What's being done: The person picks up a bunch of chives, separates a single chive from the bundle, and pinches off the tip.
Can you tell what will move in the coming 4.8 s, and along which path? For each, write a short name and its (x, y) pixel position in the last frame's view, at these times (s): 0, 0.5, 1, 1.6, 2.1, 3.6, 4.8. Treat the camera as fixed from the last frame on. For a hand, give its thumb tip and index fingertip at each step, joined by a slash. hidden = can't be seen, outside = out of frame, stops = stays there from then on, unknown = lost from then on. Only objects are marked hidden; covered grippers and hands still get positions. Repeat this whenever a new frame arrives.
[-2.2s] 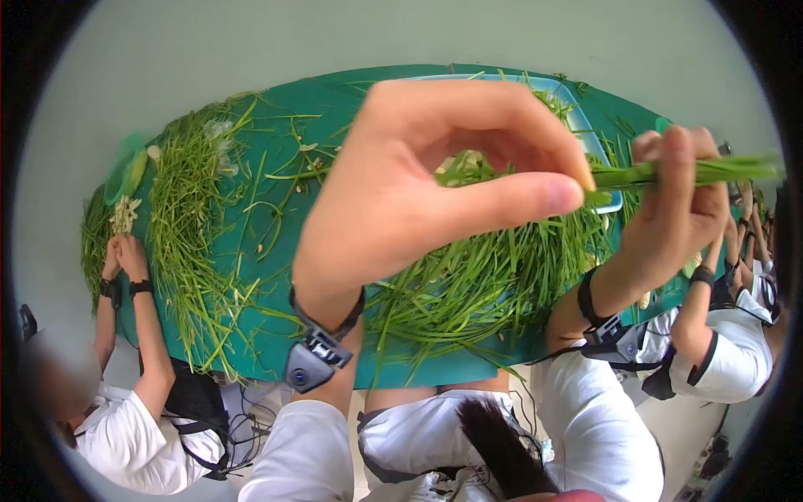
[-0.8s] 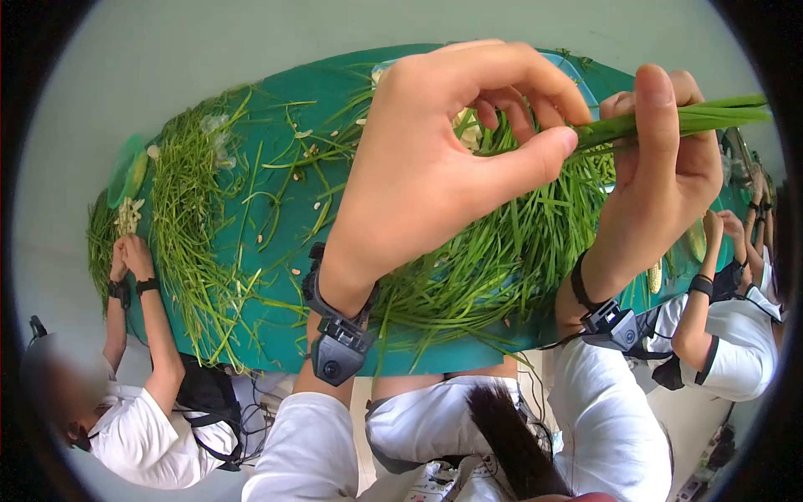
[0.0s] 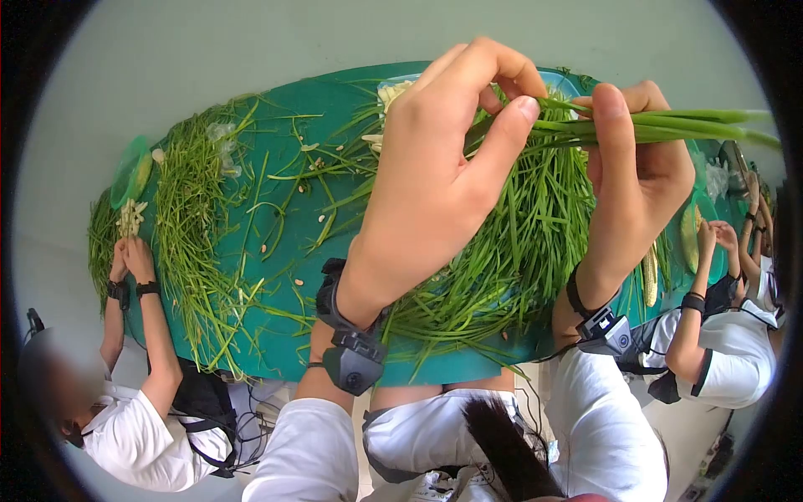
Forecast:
small bunch of green chives: (587, 129) (556, 124) (588, 152) (579, 150) (596, 171) (586, 159) (598, 153)
left hand: (528, 105)/(525, 97) (489, 90)/(486, 85) (385, 43)/(386, 39) (520, 100)/(515, 70) (531, 97)/(527, 74) (528, 120)/(521, 69) (525, 123)/(542, 93)
right hand: (605, 89)/(592, 111) (554, 89)/(563, 112) (612, 110)/(614, 144) (559, 125)/(541, 110) (564, 133)/(565, 121) (560, 111)/(538, 103) (566, 113)/(569, 111)

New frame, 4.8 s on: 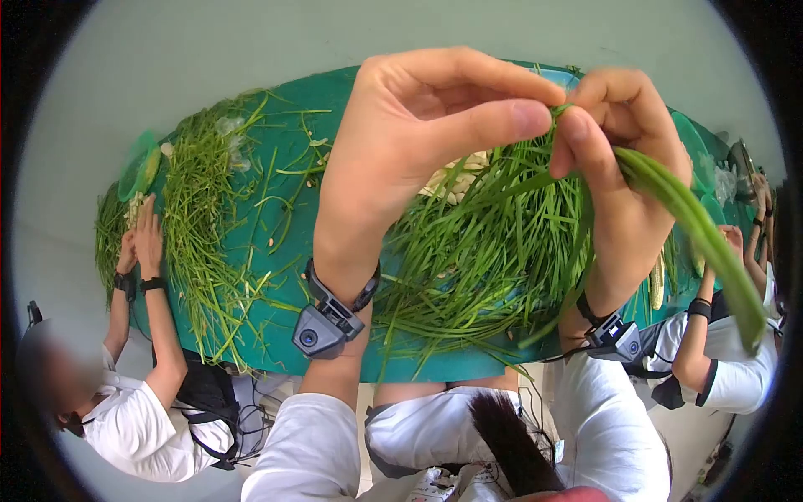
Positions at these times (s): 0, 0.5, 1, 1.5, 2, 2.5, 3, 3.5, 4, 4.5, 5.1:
small bunch of green chives: (602, 148) (604, 145) (599, 160) (610, 149) (608, 162) (613, 159) (627, 151) (616, 159) (618, 163) (591, 152) (607, 143)
left hand: (528, 116)/(545, 87) (538, 99)/(552, 85) (526, 93)/(540, 92) (539, 114)/(544, 84) (548, 148)/(539, 94) (558, 143)/(535, 90) (557, 110)/(540, 95) (554, 163)/(547, 101) (526, 176)/(533, 125) (517, 143)/(509, 73) (533, 124)/(520, 58)
right hand: (569, 107)/(573, 105) (575, 111)/(587, 116) (563, 131)/(580, 133) (578, 113)/(583, 117) (580, 115)/(570, 118) (592, 136)/(573, 115) (591, 115)/(595, 106) (583, 132)/(595, 128) (572, 134)/(592, 132) (546, 142)/(555, 120) (566, 112)/(568, 110)

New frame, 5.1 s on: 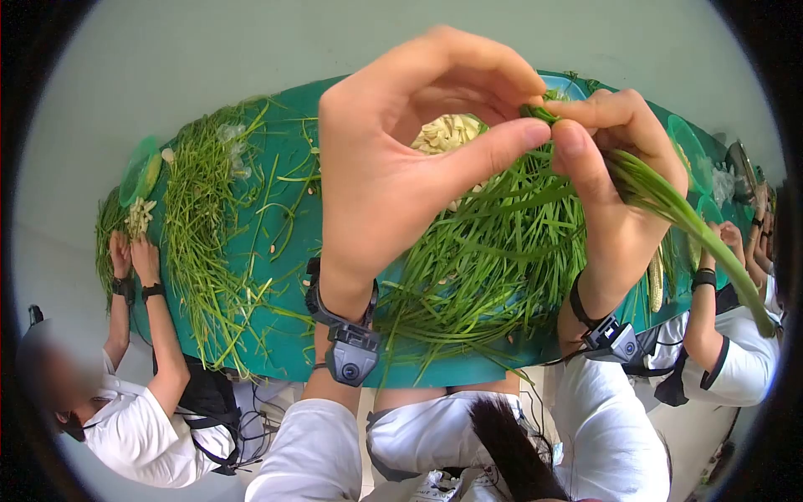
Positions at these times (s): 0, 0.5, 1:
small bunch of green chives: (600, 156) (609, 160) (610, 169)
left hand: (531, 138)/(520, 77) (533, 176)/(516, 100) (557, 205)/(541, 106)
right hand: (562, 127)/(564, 124) (572, 133)/(581, 126) (570, 148)/(584, 145)

